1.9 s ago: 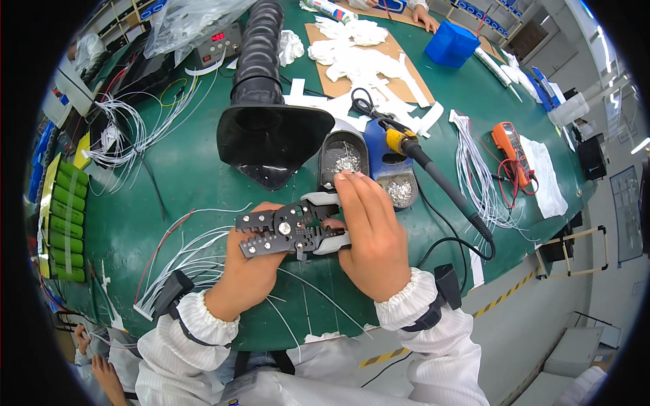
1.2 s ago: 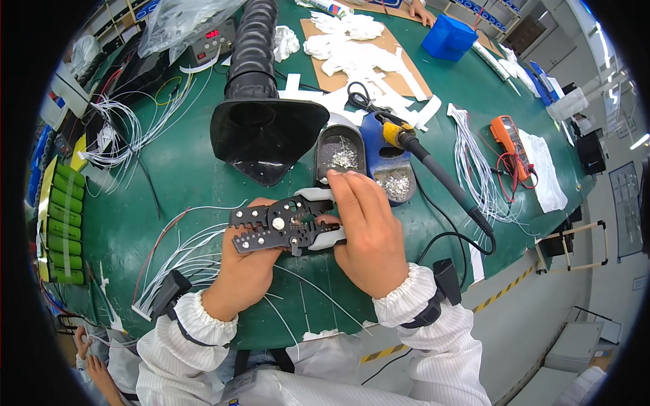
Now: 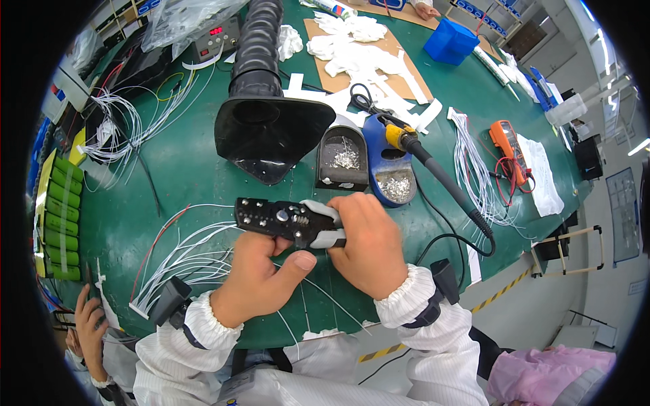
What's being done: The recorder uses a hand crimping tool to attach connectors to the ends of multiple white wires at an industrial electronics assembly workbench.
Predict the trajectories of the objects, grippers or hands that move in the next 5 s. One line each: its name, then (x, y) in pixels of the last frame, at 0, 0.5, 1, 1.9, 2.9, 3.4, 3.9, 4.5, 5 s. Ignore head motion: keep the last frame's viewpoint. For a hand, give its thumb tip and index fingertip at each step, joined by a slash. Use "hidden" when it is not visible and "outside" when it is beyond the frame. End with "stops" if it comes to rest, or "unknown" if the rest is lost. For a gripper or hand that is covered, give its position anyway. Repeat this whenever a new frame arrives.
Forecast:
black crimping and stripping tool with gray handles: (297, 220) (302, 206) (381, 150) (316, 215) (303, 222) (299, 224) (300, 223) (296, 224) (342, 182)
left hand: (310, 251)/(304, 239) (306, 239)/(270, 264) (315, 233)/(315, 219) (296, 234)/(300, 213) (287, 236)/(292, 210) (283, 240)/(288, 210) (285, 239)/(291, 209) (312, 252)/(306, 233) (320, 245)/(280, 245)
right hand: (333, 240)/(333, 209) (328, 232)/(335, 205) (360, 178)/(367, 192) (361, 223)/(350, 173) (352, 226)/(341, 171) (349, 229)/(339, 175) (349, 227)/(340, 174) (325, 248)/(327, 219) (327, 215)/(341, 198)

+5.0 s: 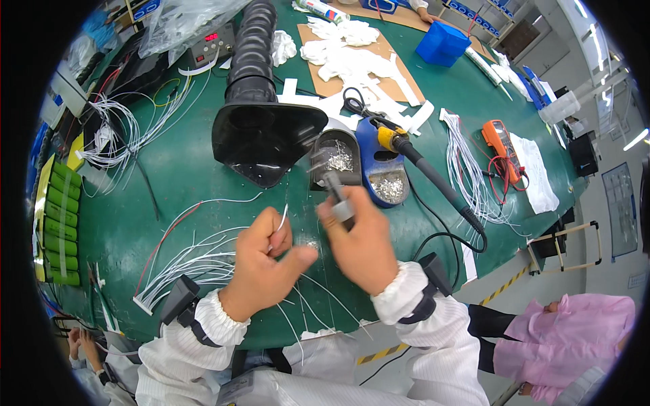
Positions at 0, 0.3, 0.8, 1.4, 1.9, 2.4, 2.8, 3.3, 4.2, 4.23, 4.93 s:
black crimping and stripping tool with gray handles: (333, 185) (379, 162) (326, 206) (297, 223) (293, 224) (294, 227) (294, 226) (276, 215) (369, 169) (367, 170) (321, 218)
left hand: (313, 247)/(275, 247) (296, 249)/(281, 229) (285, 228)/(289, 225) (287, 242)/(287, 222) (285, 241)/(283, 222) (282, 241)/(275, 226) (291, 253)/(288, 221) (294, 233)/(284, 239) (292, 232)/(300, 231) (292, 233)/(302, 229) (292, 247)/(306, 240)
right hand: (320, 218)/(333, 200) (357, 181)/(342, 189) (342, 226)/(341, 172) (346, 231)/(331, 175) (342, 231)/(329, 178) (341, 233)/(329, 182) (334, 237)/(324, 200) (306, 252)/(310, 218) (349, 191)/(333, 190) (344, 194)/(331, 189) (340, 231)/(333, 191)

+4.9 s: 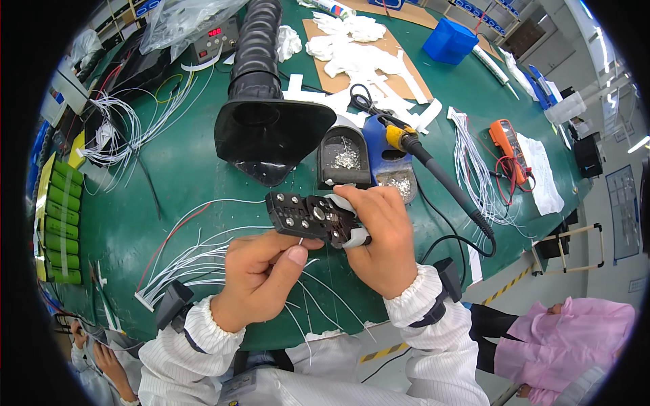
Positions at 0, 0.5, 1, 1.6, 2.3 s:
black crimping and stripping tool with gray handles: (329, 218) (305, 235) (295, 237) (291, 240) (289, 240)
left hand: (300, 249)/(314, 241) (294, 260)/(301, 243) (288, 260)/(297, 242) (282, 265)/(293, 245) (277, 267)/(287, 243)
right hand: (349, 231)/(342, 191) (348, 236)/(337, 180) (341, 238)/(334, 182) stops

